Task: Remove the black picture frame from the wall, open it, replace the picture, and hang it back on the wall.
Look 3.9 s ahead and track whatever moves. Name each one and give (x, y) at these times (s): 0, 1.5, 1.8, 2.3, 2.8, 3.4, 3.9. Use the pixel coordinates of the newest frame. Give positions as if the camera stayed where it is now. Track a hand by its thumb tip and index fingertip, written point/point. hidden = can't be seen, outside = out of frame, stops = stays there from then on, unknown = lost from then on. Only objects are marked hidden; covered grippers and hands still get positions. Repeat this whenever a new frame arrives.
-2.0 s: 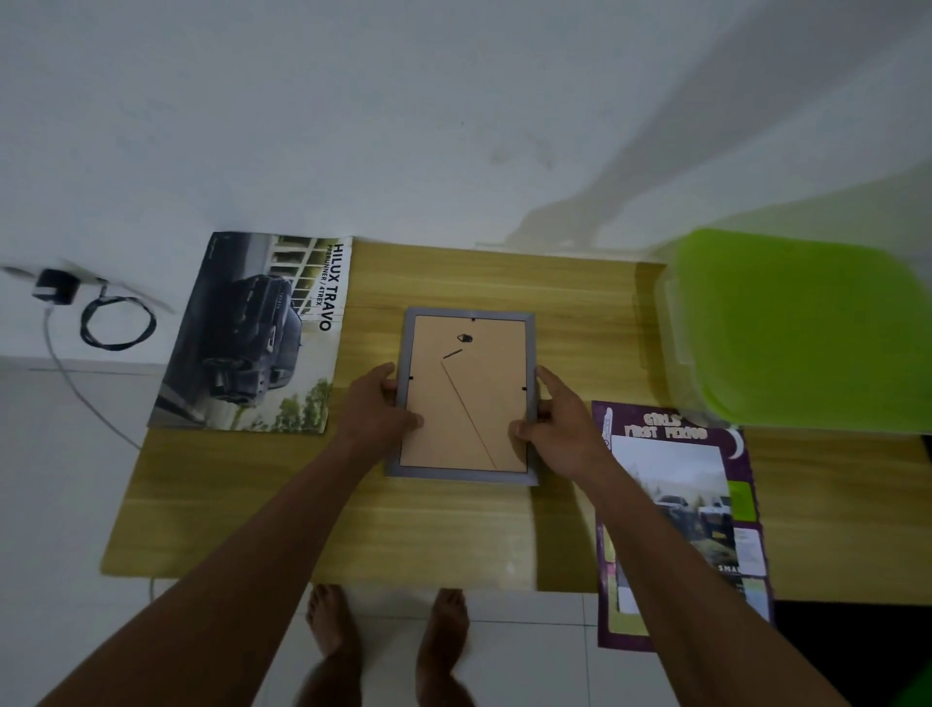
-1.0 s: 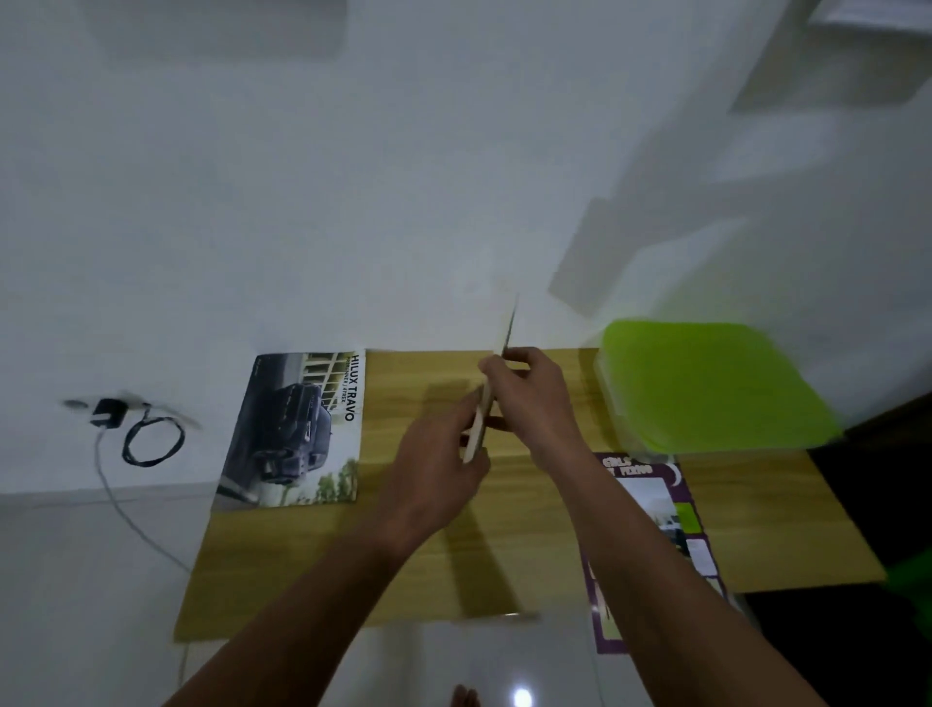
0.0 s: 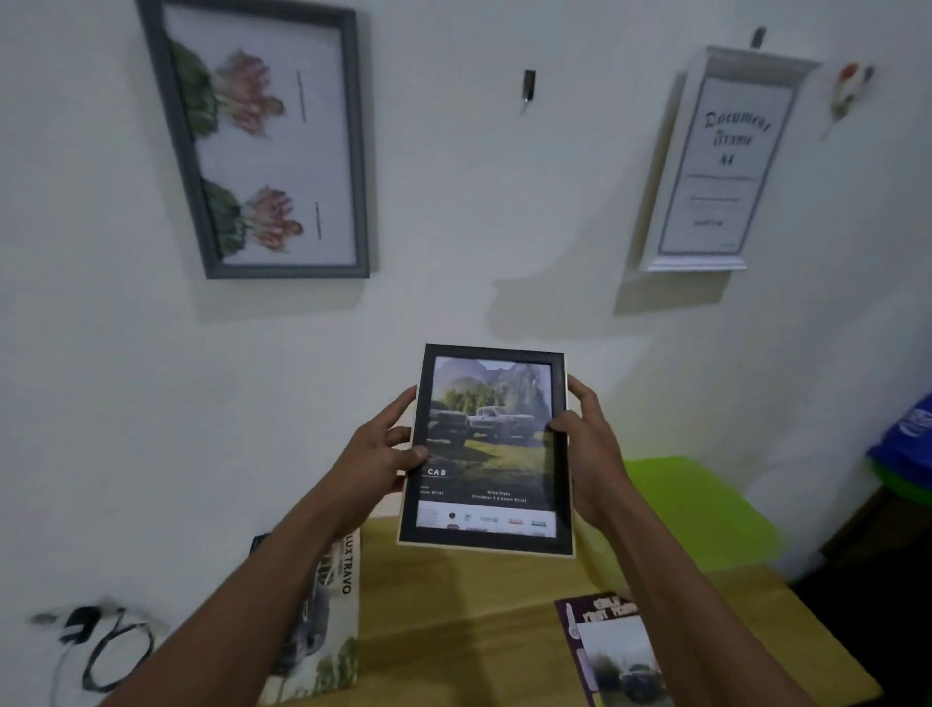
black picture frame with truck photo: (489, 445) (528, 171) stops
left hand: (424, 445)/(424, 379) (483, 180)/(475, 98) (479, 183)/(466, 109) (477, 184)/(462, 115) (476, 184)/(461, 115) (483, 185)/(463, 120) (484, 178)/(460, 119)
right hand: (558, 418)/(558, 377) (569, 159)/(599, 99) (571, 160)/(602, 99) (567, 162)/(602, 103) (568, 164)/(601, 107) (570, 170)/(598, 116) (566, 171)/(599, 121)

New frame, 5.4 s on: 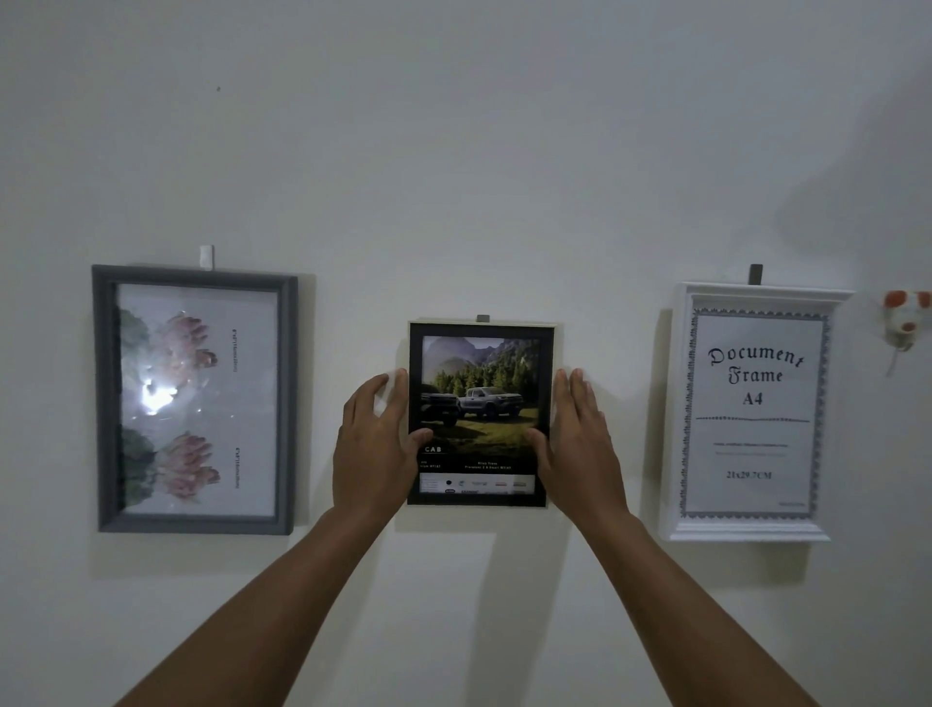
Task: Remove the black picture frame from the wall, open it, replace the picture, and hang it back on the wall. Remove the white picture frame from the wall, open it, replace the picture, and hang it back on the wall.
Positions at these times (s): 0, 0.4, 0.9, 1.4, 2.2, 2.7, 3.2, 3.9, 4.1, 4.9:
white picture frame: (754, 413) (754, 413) (754, 413) (754, 413) (784, 406) (734, 508) outside outside outside outside
"Document Frame A4" paper sheet: (754, 413) (754, 413) (754, 413) (754, 413) (780, 406) (729, 506) outside hidden hidden hidden
left hand: (427, 426)/(399, 369) (425, 421)/(400, 367) (441, 416)/(423, 377) (671, 436)/(646, 408) (707, 435)/(697, 370) (614, 540)/(597, 463) outside outside outside outside
right hand: (530, 424)/(567, 370) (529, 425)/(568, 370) (556, 425)/(586, 379) (792, 457)/(813, 429) (865, 442)/(865, 410) (875, 567)/(866, 476) outside outside outside outside

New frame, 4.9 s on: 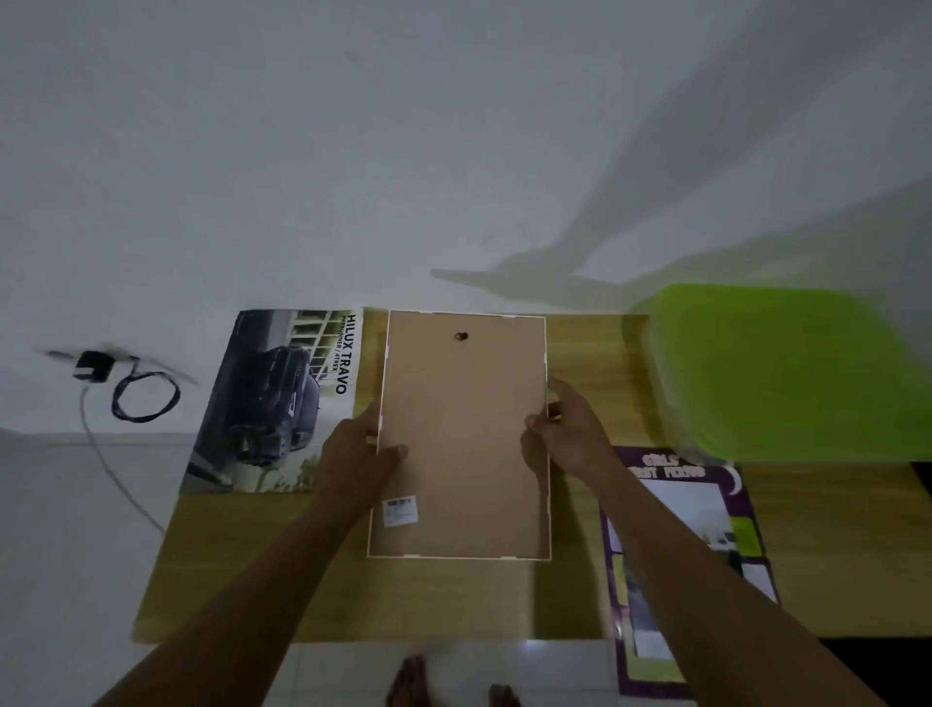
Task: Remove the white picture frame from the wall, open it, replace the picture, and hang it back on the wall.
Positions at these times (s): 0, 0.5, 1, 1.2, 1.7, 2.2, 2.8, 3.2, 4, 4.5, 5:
left hand: (406, 445)/(399, 415) (412, 455)/(402, 426) (439, 563)/(380, 442) (432, 554)/(375, 438) (434, 550)/(376, 435) (434, 540)/(373, 432) (437, 542)/(374, 433) (427, 454)/(396, 370) (388, 474)/(395, 366) (396, 473)/(398, 366) (416, 453)/(404, 368)
right hand: (531, 418)/(531, 382) (537, 437)/(527, 421) (466, 369)/(475, 368) (460, 358)/(465, 358) (457, 350)/(457, 359) (465, 344)/(465, 353) (469, 343)/(468, 349) (470, 342)/(474, 349) (473, 343)/(475, 348) (475, 347)/(476, 348) (478, 348)/(481, 341)

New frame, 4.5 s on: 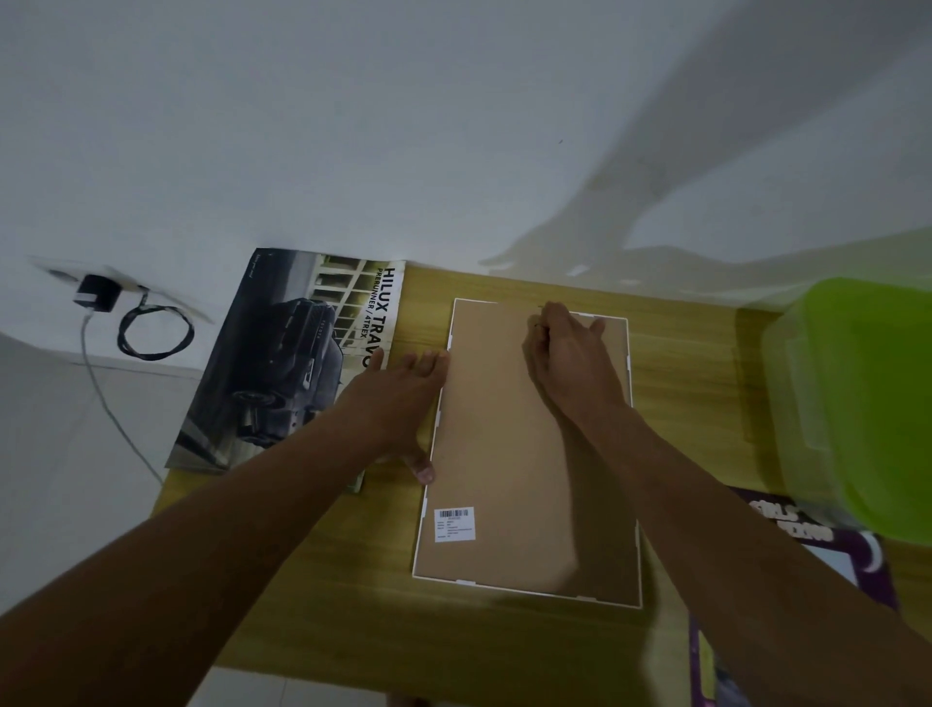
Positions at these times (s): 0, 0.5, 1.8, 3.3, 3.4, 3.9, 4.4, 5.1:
brown backing board with barcode sticker: (533, 445) (535, 444) (538, 437) (528, 409) (531, 406) (536, 414) (702, 447) outside
left hand: (431, 482)/(447, 344) (460, 463)/(454, 349) (471, 430)/(460, 354) (454, 384)/(438, 304) (456, 380)/(438, 300) (453, 376)/(441, 322) (589, 417)/(585, 310) (888, 434)/(842, 364)
right hand: (548, 331)/(549, 333) (551, 334)/(554, 324) (605, 369)/(641, 309) (600, 387)/(623, 334) (607, 399)/(627, 335) (625, 405)/(645, 364) (823, 472)/(853, 391) outside

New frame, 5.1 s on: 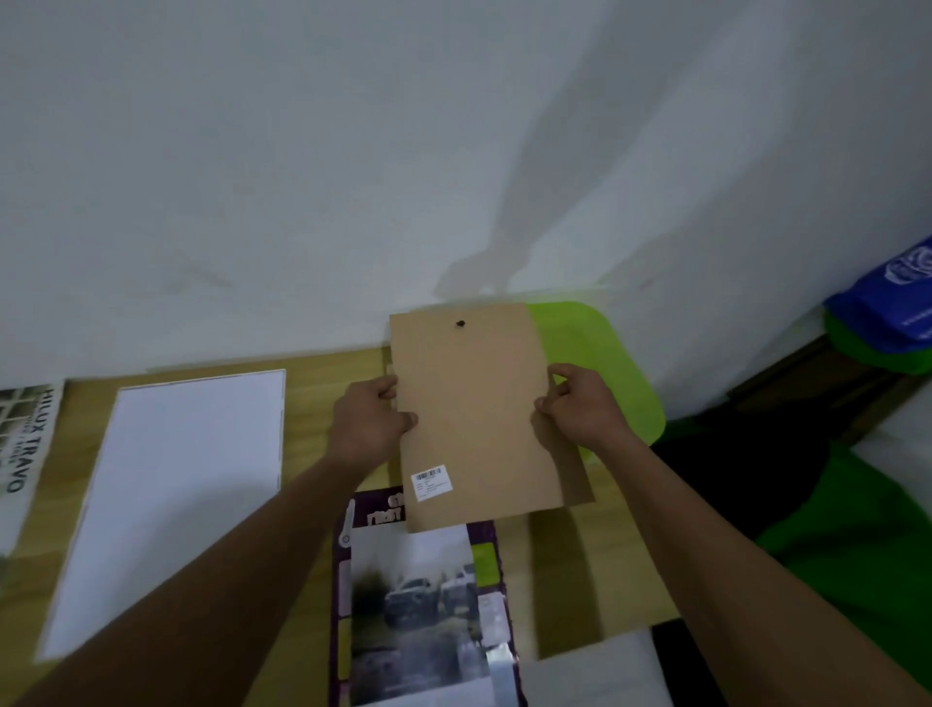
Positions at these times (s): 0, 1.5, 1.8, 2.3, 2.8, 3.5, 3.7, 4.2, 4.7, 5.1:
brown backing board with barcode sticker: (479, 413) (497, 394) stops
"Document Frame A4" paper sheet: (178, 503) (178, 503) (178, 503) (177, 494) (165, 489) (169, 489) (181, 482) (192, 476) (172, 485) (101, 487)
left hand: (416, 416)/(393, 374) (87, 592)/(60, 535) (82, 600)/(59, 541) (88, 592)/(63, 542) (84, 567)/(59, 522) (101, 552)/(78, 510) (101, 553)/(77, 508) (94, 520)/(80, 507) (63, 500)/(60, 483) outside
right hand: (534, 401)/(549, 368) (214, 551)/(258, 513) (210, 545)/(265, 502) (223, 525)/(246, 497) (222, 486)/(222, 461) (198, 478)/(220, 457) (210, 494)/(220, 465) (214, 496)/(222, 464) (202, 493)/(235, 427) (117, 441)/(195, 404)

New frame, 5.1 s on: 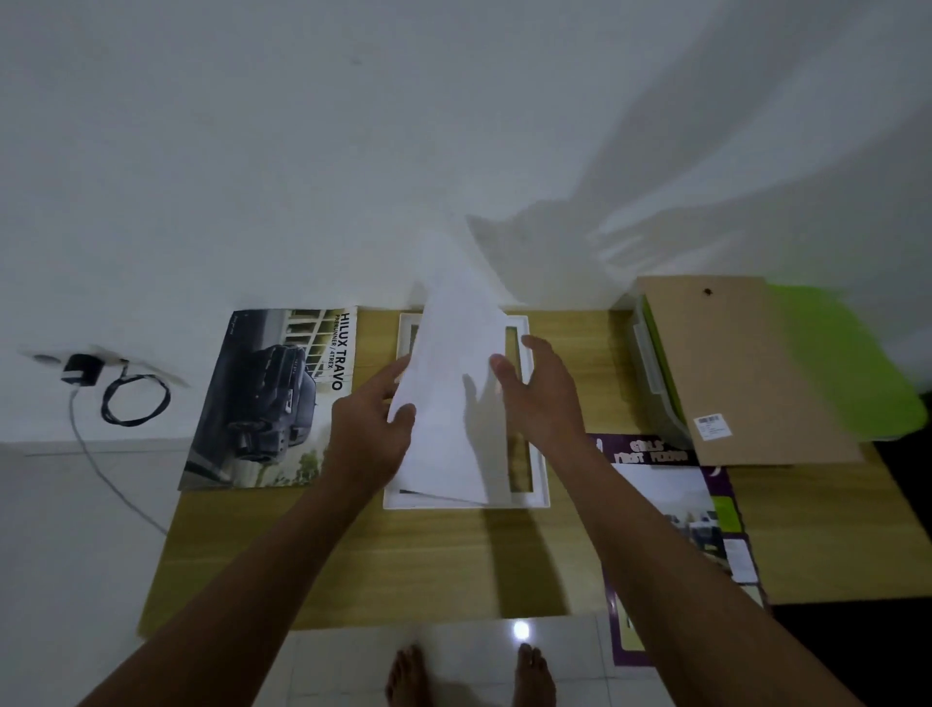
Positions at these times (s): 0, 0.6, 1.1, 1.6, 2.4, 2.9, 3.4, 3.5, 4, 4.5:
"Document Frame A4" paper sheet: (454, 391) (542, 415) (580, 571) (673, 593) (670, 577) (681, 569) stops
Hilux Travo car picture: (274, 396) (274, 396) (274, 396) (274, 396) (274, 396) (274, 396) (274, 396) (280, 396) (278, 393) (263, 368)
left hand: (412, 408)/(412, 353) (456, 395)/(425, 364) (527, 568)/(523, 501) (615, 589)/(614, 525) (657, 587)/(639, 518) (511, 522)/(490, 473) (243, 450)/(237, 430) (229, 449)/(213, 417) (204, 423)/(202, 401) (174, 396)/(165, 351)
right hand: (493, 354)/(525, 335) (607, 365)/(622, 314) (671, 538)/(676, 494) (744, 557)/(746, 525) (712, 562)/(724, 518) (582, 493)/(585, 456) (334, 434)/(348, 414) (317, 435)/(332, 409) (304, 434)/(318, 402) (305, 392)/(328, 366)

